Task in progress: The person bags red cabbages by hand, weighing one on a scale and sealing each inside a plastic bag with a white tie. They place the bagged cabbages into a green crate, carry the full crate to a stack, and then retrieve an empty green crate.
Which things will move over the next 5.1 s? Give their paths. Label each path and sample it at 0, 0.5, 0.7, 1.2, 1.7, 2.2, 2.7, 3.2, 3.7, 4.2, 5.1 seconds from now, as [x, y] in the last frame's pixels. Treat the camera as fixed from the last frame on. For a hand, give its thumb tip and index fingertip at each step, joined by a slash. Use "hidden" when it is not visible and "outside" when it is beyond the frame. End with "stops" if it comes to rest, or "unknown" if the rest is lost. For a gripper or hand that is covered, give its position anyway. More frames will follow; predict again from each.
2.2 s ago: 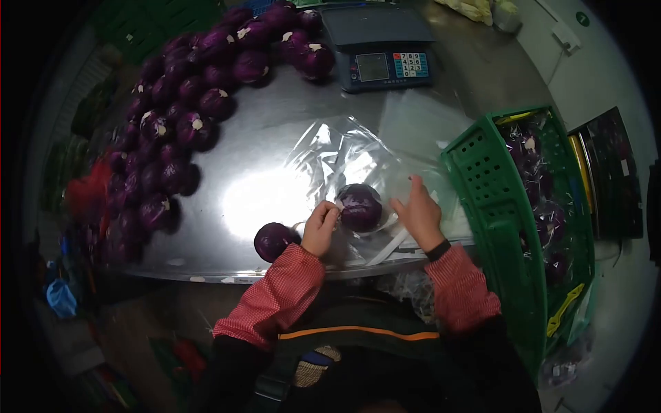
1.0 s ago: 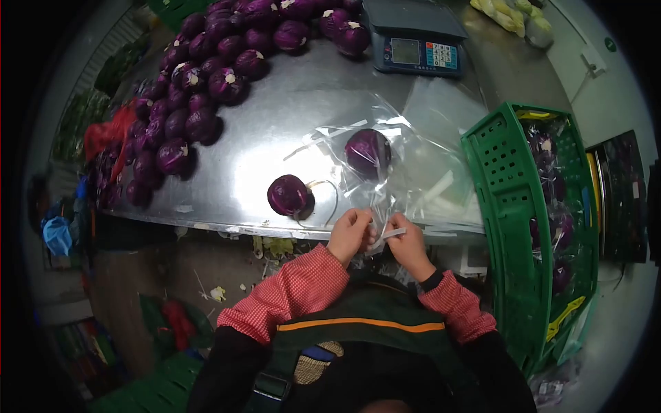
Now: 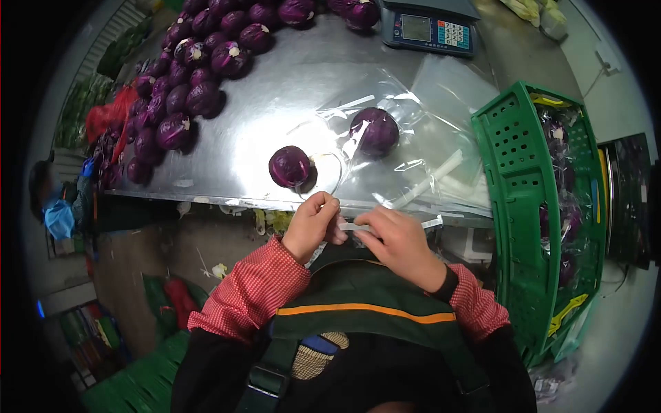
red cabbage: [374, 132] [374, 132] [374, 132] [374, 132] [361, 118] [362, 139] [586, 185] hidden hidden hidden hidden
red cabbage: [205, 99] [205, 99] [205, 99] [205, 99] [205, 99] [205, 99] [205, 99] [205, 99] [205, 99] [215, 92] [458, 175]
clear plastic bag: [370, 165] [370, 165] [376, 159] [380, 140] [362, 121] [365, 136] [587, 185] hidden hidden hidden hidden
clear plastic bag: hidden hidden hidden hidden hidden hidden hidden hidden [381, 118] [312, 125] [390, 127]
white backing strip: [356, 227] [416, 240] [456, 259] hidden hidden hidden hidden hidden hidden hidden hidden
left hand: [335, 200]/[337, 210] [331, 193]/[331, 204] [319, 188]/[325, 199] [316, 146]/[316, 145] [309, 102]/[310, 113] [345, 132]/[339, 121] [566, 133]/[557, 150] [580, 271]/[561, 276] [396, 83]/[395, 69] [195, 90]/[189, 91] [410, 157]/[406, 152]
right hand: [362, 233]/[366, 224] [436, 261]/[440, 260] [467, 300]/[469, 291] [441, 175]/[444, 171] [423, 121]/[416, 134] [392, 136]/[397, 140] [607, 241]/[605, 205] [568, 260]/[551, 276] [566, 152]/[570, 156] [257, 84]/[266, 80] [487, 166]/[457, 153]

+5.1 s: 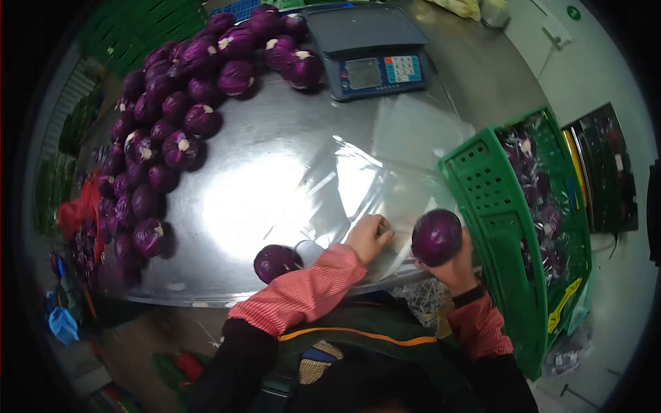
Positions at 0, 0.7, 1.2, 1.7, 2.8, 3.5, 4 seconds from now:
red cabbage: [437, 236] [393, 233] [373, 227] [357, 227] [338, 251] stops
clear plastic bag: [362, 201] [378, 212] [370, 226] [359, 227] [350, 262] [350, 285] [355, 275]
white backing strip: hidden hidden hidden [370, 280] [392, 315] [393, 337] hidden
left hand: [387, 230]/[383, 225] [384, 239]/[384, 236] [338, 212]/[338, 212] [316, 207]/[317, 208] [334, 303]/[340, 310] [336, 307]/[342, 313] [301, 314]/[302, 308]
right hand: [464, 224]/[432, 218] [407, 241]/[412, 228] [411, 206]/[419, 207] [390, 206]/[395, 217] [424, 279]/[432, 272] [400, 347]/[408, 343] [435, 289]/[437, 275]

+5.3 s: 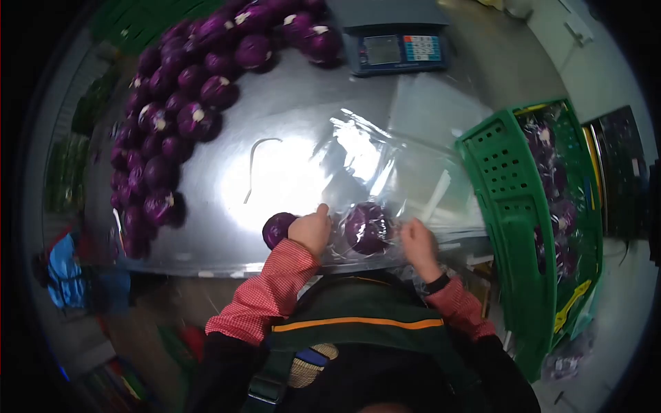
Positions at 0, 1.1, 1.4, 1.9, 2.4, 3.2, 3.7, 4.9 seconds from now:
red cabbage: [368, 228] [555, 176] hidden hidden hidden hidden hidden hidden
red cabbage: [162, 206] [162, 206] [162, 206] [154, 211] [203, 189] [463, 219] [460, 245] [404, 204]
clear plastic bag: [367, 224] [548, 166] hidden hidden hidden hidden hidden hidden
clear plastic bag: hidden hidden hidden hidden hidden [370, 180] [392, 180] [389, 182]
left hand: [325, 221]/[319, 218] [572, 122]/[538, 143] [554, 158]/[532, 152] [153, 178]/[130, 189] [160, 198]/[173, 197] [355, 198]/[357, 168] [409, 218]/[403, 207] [393, 222]/[396, 220]
right hand: [407, 227]/[411, 232] [581, 178]/[560, 183] [531, 168]/[510, 163] [509, 130]/[515, 135] [195, 155]/[218, 154] [495, 205]/[465, 194] [495, 235]/[468, 226] [417, 201]/[425, 195]

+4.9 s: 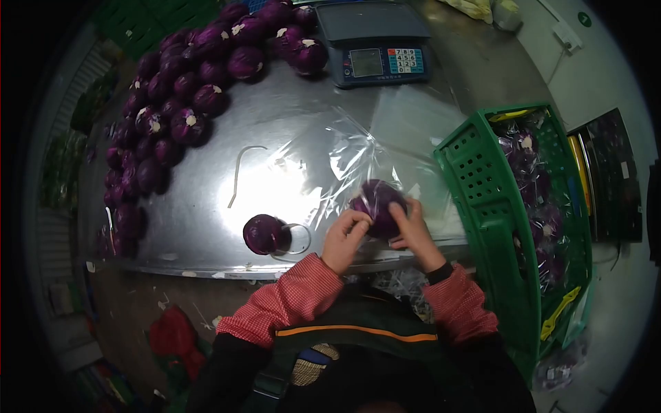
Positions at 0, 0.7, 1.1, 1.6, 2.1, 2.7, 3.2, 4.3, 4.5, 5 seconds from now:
red cabbage: [378, 209] [330, 195] [314, 209] [310, 241] stops
clear plastic bag: [362, 186] [330, 189] [323, 208] [327, 246] [323, 251] [324, 246] [323, 252] [307, 261] [306, 265] [310, 274]
left hand: [365, 224]/[368, 223] [292, 187]/[298, 189] [273, 179]/[279, 180] [293, 279]/[319, 290] [312, 251]/[329, 268] [340, 244]/[342, 255] [303, 256]/[325, 278] [299, 292]/[302, 300] [295, 287]/[301, 297] [305, 294]/[311, 303]
right hand: [390, 205]/[400, 201] [374, 194]/[380, 195] [361, 201]/[367, 213] [370, 273]/[380, 274] [359, 293]/[366, 292] [350, 296]/[355, 295] [366, 287]/[377, 288] [309, 311]/[312, 307] [312, 331]/[315, 325] [323, 343]/[332, 338]

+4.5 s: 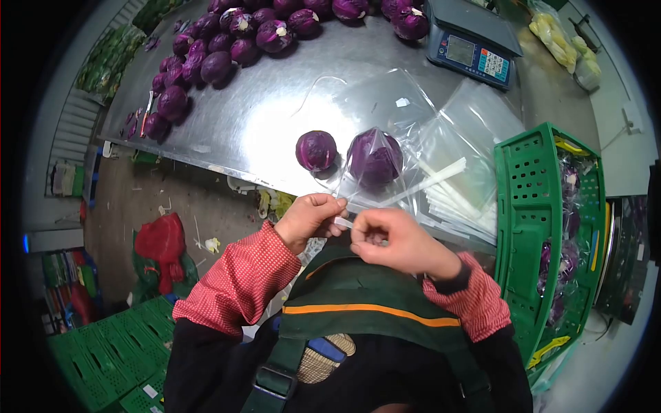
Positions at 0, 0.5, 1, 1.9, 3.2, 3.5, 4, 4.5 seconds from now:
red cabbage: [374, 157] [374, 157] [374, 157] [374, 157] [378, 152] [404, 147] [590, 231] hidden
clear plastic bag: [370, 176] [373, 183] [367, 188] [379, 190] [379, 151] [403, 148] [592, 228] hidden
left hand: [341, 200]/[342, 213] [350, 209]/[352, 222] [348, 218]/[350, 230] [348, 214]/[340, 200] [357, 132]/[358, 119] [379, 121]/[380, 128] [611, 188]/[584, 201] [579, 228]/[581, 216]
right hand: [353, 242]/[357, 239] [362, 257]/[374, 255] [354, 239]/[357, 236] [417, 202]/[420, 180] [414, 163]/[417, 166] [442, 156]/[432, 161] [597, 258]/[583, 252] [540, 265]/[540, 271]

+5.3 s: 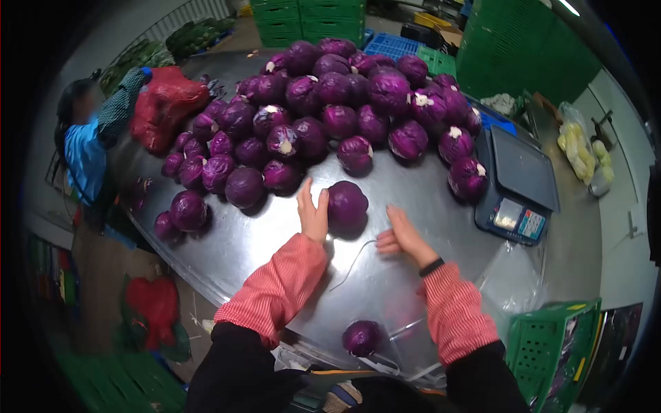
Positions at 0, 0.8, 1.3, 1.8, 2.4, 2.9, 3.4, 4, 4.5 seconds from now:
red cabbage: [345, 205] [485, 378] [462, 385] [456, 355] [428, 316] [418, 359] stops
clear plastic bag: hidden [451, 321] [457, 317] [457, 322] [438, 326] [421, 370] [420, 387] [419, 399] [416, 395]
left hand: [324, 192]/[309, 178] [436, 344]/[449, 323] [446, 346]/[444, 342] [447, 344]/[447, 342] [418, 320]/[417, 321] [404, 368]/[403, 364] [409, 406]/outside outside [383, 412]/outside
right hand: [390, 207]/[388, 213] [517, 377]/[504, 363] [496, 387]/[482, 378] [489, 360]/[469, 351] [457, 335]/[460, 338] [434, 394]/[435, 398] outside outside outside

